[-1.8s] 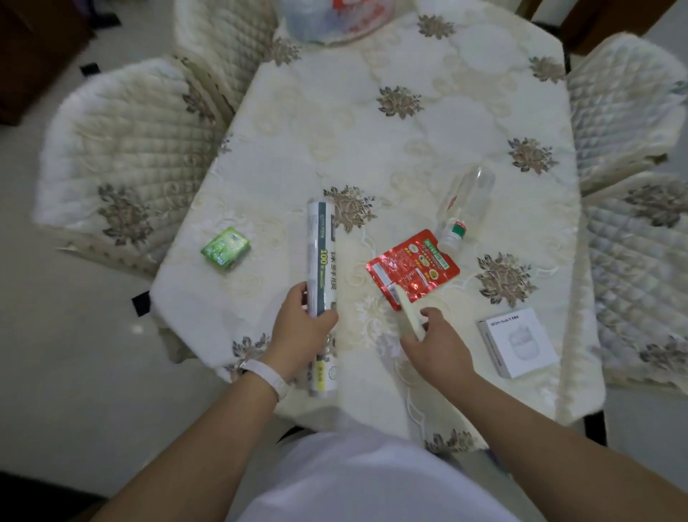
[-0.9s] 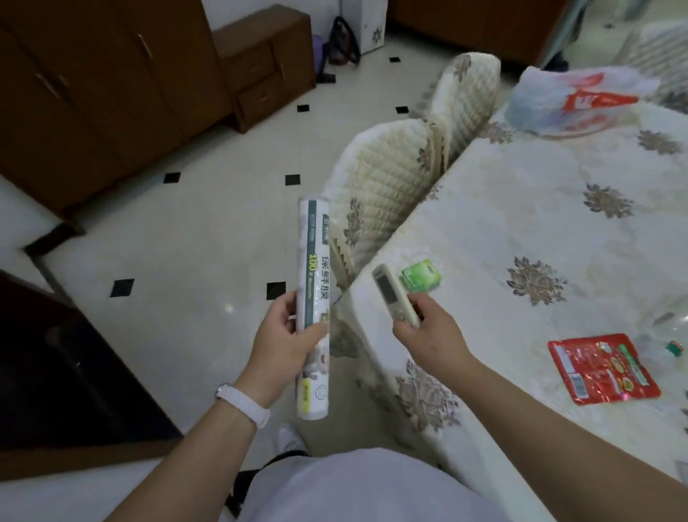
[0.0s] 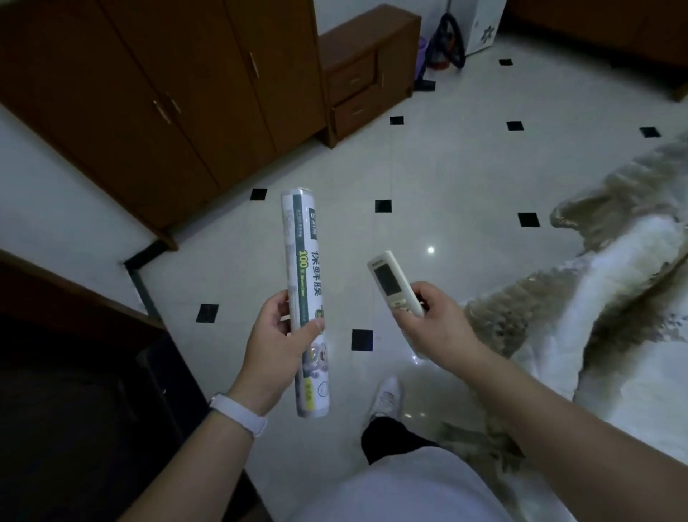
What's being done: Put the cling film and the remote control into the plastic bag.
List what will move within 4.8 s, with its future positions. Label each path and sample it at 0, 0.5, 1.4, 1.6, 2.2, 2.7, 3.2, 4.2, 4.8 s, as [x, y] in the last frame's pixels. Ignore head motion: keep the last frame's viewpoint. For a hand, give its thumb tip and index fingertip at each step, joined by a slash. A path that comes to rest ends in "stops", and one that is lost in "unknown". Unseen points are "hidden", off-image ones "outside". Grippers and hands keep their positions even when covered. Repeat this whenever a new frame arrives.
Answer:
cling film roll: [306, 301] [332, 170] [405, 73] [450, 71] [588, 23] outside outside outside outside
white remote control: [397, 288] [411, 156] [458, 80] [503, 79] [653, 25] outside outside outside outside
left hand: [320, 321]/[305, 292] [341, 184]/[332, 160] [402, 79]/[406, 62] [443, 79]/[453, 59] [579, 28]/[592, 12] outside outside outside outside
right hand: [397, 307]/[398, 297] [411, 183]/[413, 179] [451, 100]/[454, 98] [494, 98]/[496, 98] [639, 39]/[644, 41] outside outside outside outside

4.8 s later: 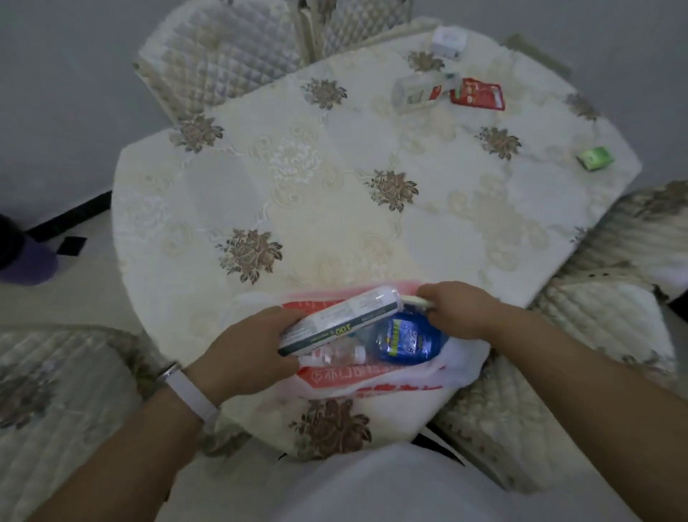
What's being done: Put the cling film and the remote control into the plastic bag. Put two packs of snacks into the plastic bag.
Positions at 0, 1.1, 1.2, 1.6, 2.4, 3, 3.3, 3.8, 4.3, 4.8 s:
cling film roll: [301, 335] [353, 299] [350, 296] [332, 279] [329, 276] [329, 276] [329, 276] hidden hidden hidden
white remote control: [419, 302] [418, 262] [416, 265] [383, 291] [421, 306] hidden hidden hidden hidden hidden
left hand: [302, 352]/[311, 310] [352, 306]/[364, 279] [343, 305]/[356, 277] [320, 292]/[326, 268] [392, 333]/[400, 304] outside outside outside outside outside
right hand: [432, 313]/[420, 308] [434, 284]/[434, 276] [433, 286]/[433, 278] [397, 298]/[385, 293] [454, 347]/[466, 340] outside outside outside outside outside

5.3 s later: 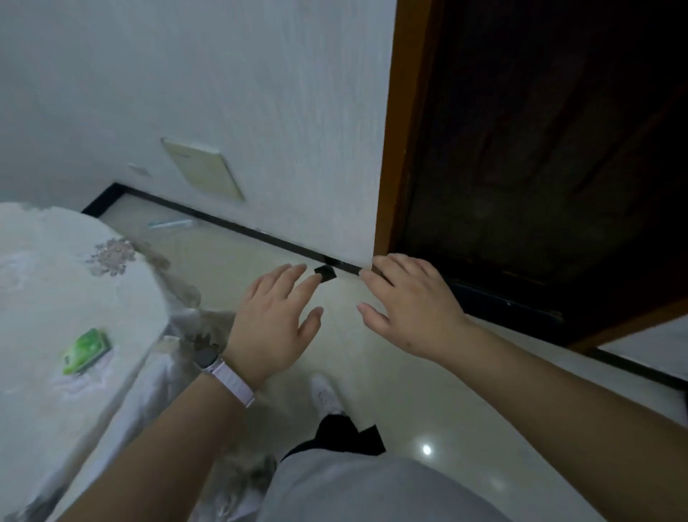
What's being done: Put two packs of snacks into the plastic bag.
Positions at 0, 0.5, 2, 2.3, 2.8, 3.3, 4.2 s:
small green snack pack: [85, 351] [85, 351] hidden hidden [78, 355] [82, 343] [114, 295]
red snack pouch: outside outside outside outside outside outside [29, 290]
left hand: [314, 309]/[310, 280] [222, 194]/[217, 176] outside [11, 313]/[1, 337] [71, 343]/[68, 375] [77, 325]/[75, 357] [110, 288]/[104, 291]
right hand: [366, 304]/[370, 276] [258, 172]/[265, 159] [16, 211]/[14, 215] outside outside outside [13, 272]/outside

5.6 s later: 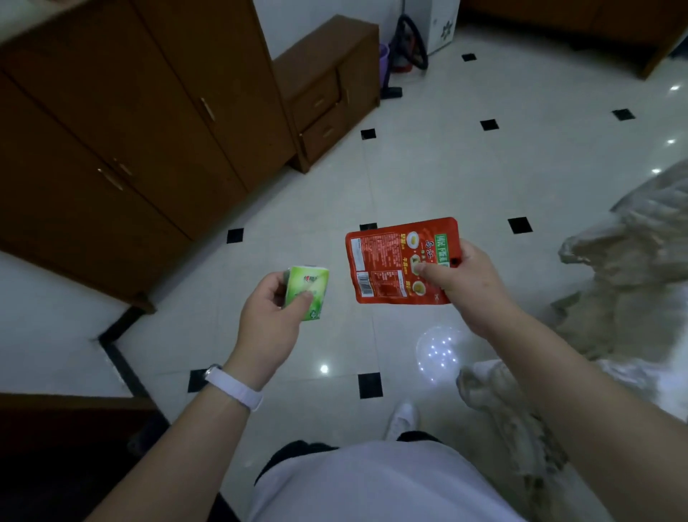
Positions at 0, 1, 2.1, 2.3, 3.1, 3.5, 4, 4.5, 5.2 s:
small green snack pack: [306, 293] [382, 116] outside outside outside outside outside outside outside
red snack pouch: [403, 262] [443, 115] outside outside outside outside outside outside outside
left hand: [307, 292]/[305, 281] [384, 118]/[383, 108] outside outside outside outside outside outside outside
right hand: [414, 266]/[419, 249] [450, 121]/[460, 111] outside outside outside outside outside outside outside

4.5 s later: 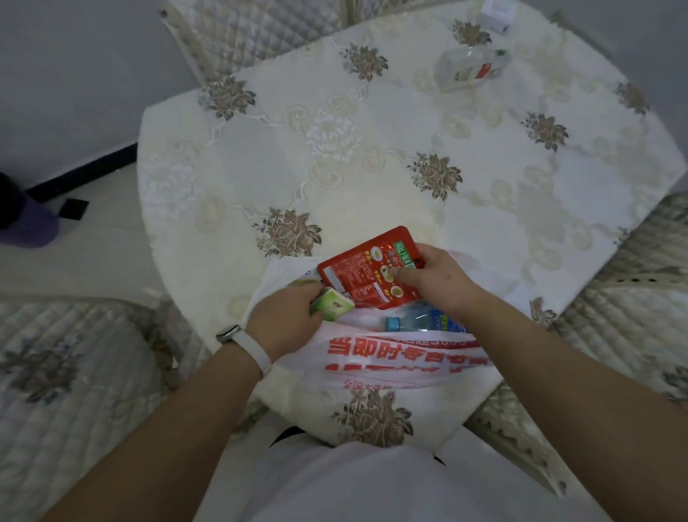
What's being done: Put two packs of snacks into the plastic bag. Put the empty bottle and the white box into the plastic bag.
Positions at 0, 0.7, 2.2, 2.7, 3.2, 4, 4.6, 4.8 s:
red snack pouch: [372, 270] [370, 290] hidden hidden hidden hidden hidden hidden
left hand: [320, 307]/[326, 289] [337, 314]/[338, 282] outside outside outside outside outside outside
right hand: [389, 269]/[387, 256] [396, 302]/[403, 300] outside outside outside outside outside outside

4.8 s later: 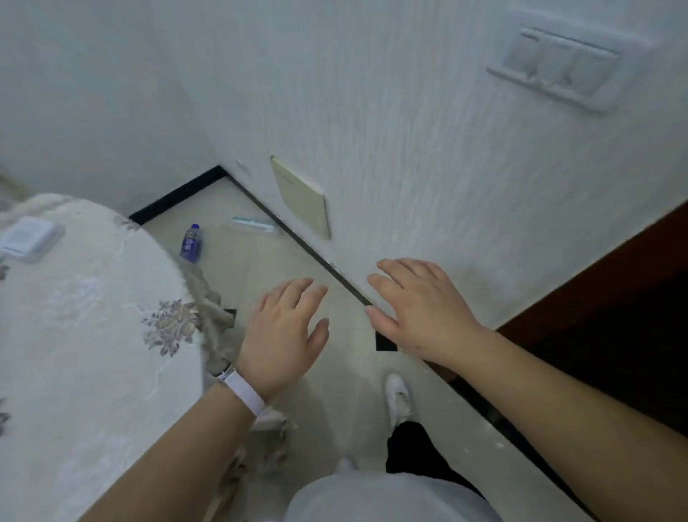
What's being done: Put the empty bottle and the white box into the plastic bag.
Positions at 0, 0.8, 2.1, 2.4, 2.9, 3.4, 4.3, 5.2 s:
empty clear plastic bottle: hidden outside outside outside outside outside outside [211, 305]
white earbuds box: [29, 238] [29, 238] [29, 238] [29, 238] [26, 245] [29, 246] outside [148, 283]
left hand: [321, 322]/[317, 292] [209, 236]/[191, 225] [11, 188]/outside outside outside outside outside [198, 275]/[203, 291]
right hand: [374, 308]/[379, 283] [239, 189]/[232, 178] [28, 151]/[22, 160] [17, 190]/[8, 198] [26, 241]/outside [28, 248]/outside outside [138, 280]/[121, 287]

